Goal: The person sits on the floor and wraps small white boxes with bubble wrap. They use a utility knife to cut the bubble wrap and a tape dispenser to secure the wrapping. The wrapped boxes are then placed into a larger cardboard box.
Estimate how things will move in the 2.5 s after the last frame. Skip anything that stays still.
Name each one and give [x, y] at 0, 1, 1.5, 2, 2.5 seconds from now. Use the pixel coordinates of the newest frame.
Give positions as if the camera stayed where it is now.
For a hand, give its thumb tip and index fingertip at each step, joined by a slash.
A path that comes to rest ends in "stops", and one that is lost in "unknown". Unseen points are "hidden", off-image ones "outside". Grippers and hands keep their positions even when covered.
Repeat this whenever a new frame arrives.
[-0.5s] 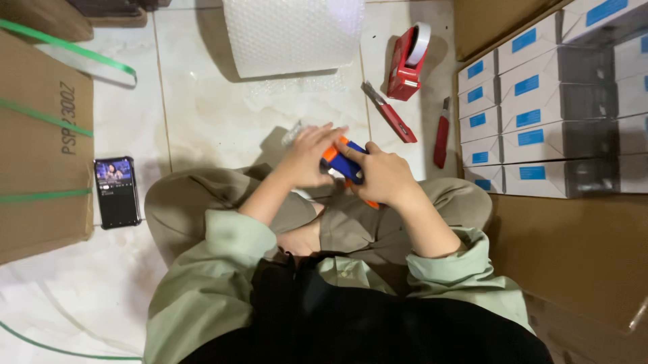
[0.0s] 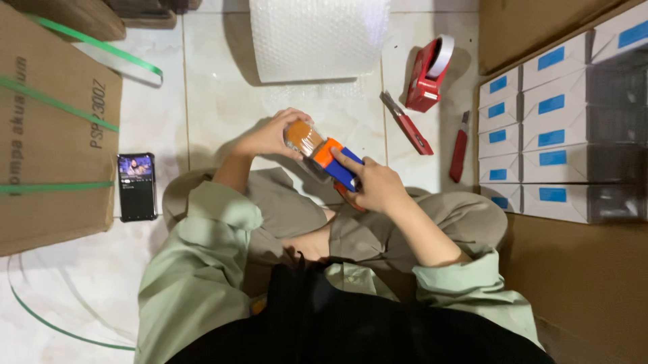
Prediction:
blue and orange tape dispenser: [338, 165] [351, 171] [338, 165] [333, 173] [358, 174]
small bubble-wrapped box with brown tape: [302, 143] [308, 146] [306, 147] [288, 143] [303, 137]
left hand: [304, 163]/[311, 122] [298, 159]/[308, 125] [309, 174]/[325, 137] [312, 190]/[337, 146] [294, 146]/[303, 117]
right hand: [347, 194]/[335, 153] [360, 201]/[347, 163] [344, 196]/[335, 156] [342, 196]/[330, 165] [371, 200]/[352, 163]

